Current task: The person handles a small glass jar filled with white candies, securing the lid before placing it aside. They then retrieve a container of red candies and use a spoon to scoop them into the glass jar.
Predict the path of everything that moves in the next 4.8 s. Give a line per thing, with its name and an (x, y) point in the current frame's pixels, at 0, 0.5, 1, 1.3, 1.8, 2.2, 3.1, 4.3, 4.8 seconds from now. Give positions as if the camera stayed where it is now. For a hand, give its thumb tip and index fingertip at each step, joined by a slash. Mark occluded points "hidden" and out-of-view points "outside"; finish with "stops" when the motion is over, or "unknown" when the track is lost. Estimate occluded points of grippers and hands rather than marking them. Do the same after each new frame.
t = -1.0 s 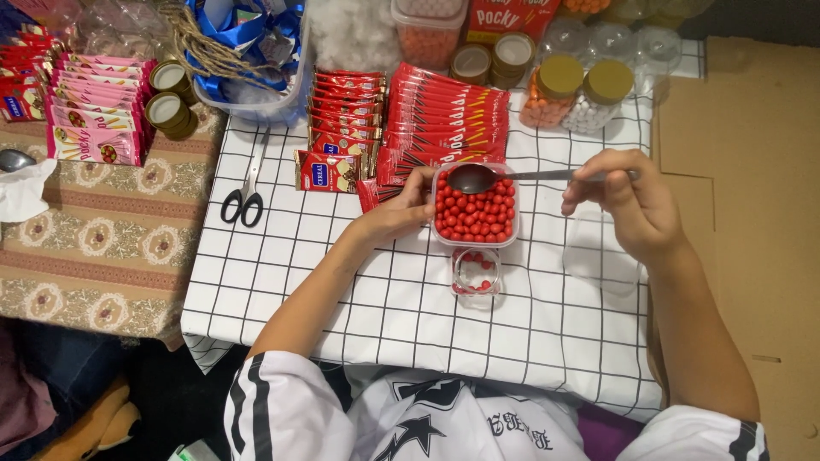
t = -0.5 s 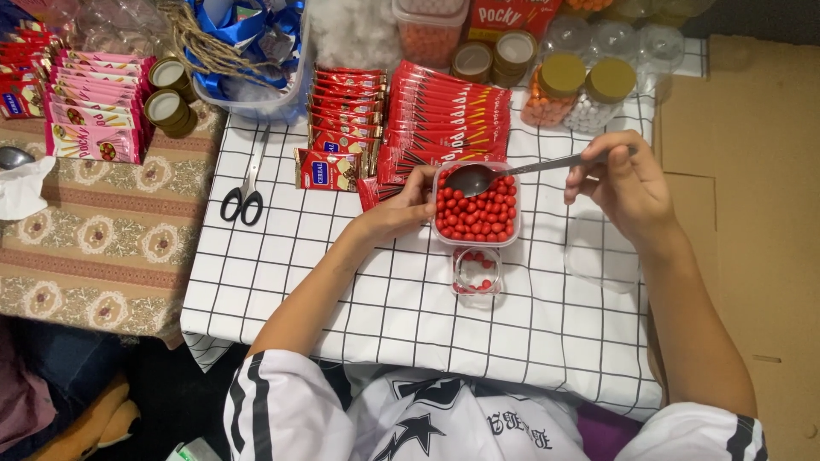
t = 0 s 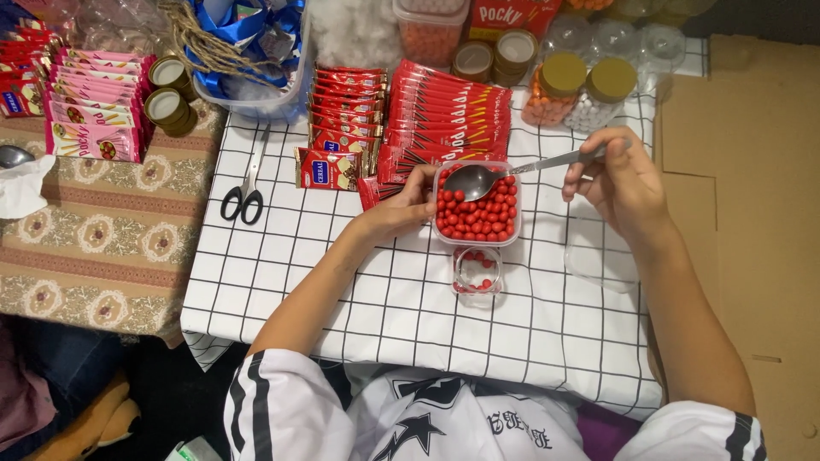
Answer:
metal spoon: (528, 168) (526, 169) (531, 182) (543, 199) (541, 212) (536, 170) (527, 180) (523, 185) (529, 172)
right hand: (617, 145)/(588, 152) (617, 145)/(583, 151) (624, 143)/(592, 154) (634, 146)/(604, 165) (637, 172)/(597, 188) (643, 147)/(606, 149) (617, 147)/(586, 157) (622, 150)/(578, 160) (628, 145)/(595, 153)

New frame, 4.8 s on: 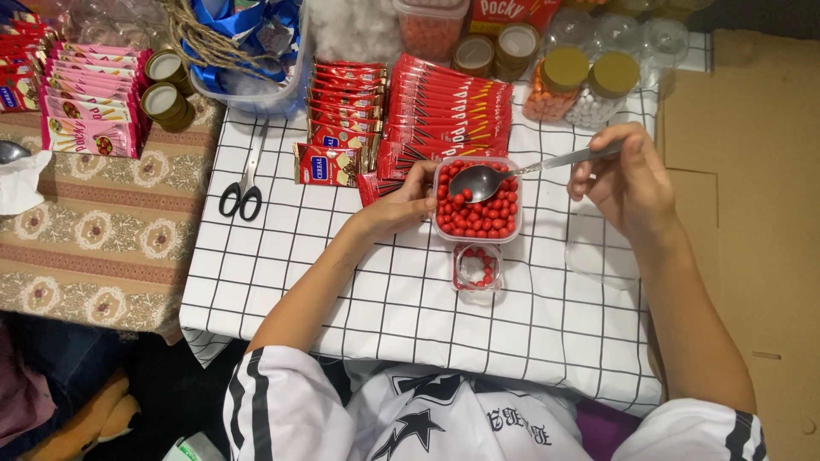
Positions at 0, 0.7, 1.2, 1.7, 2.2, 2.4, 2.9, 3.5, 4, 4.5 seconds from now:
metal spoon: (530, 168) (537, 197) (534, 201) (543, 172) (544, 174) (544, 174) (547, 174) (548, 177) (547, 173) (544, 179)
right hand: (631, 141)/(598, 149) (630, 147)/(594, 164) (645, 153)/(604, 177) (652, 138)/(608, 155) (653, 133)/(612, 155) (653, 131)/(611, 154) (653, 126)/(612, 149) (652, 125)/(613, 151) (655, 126)/(614, 148) (655, 132)/(614, 157)

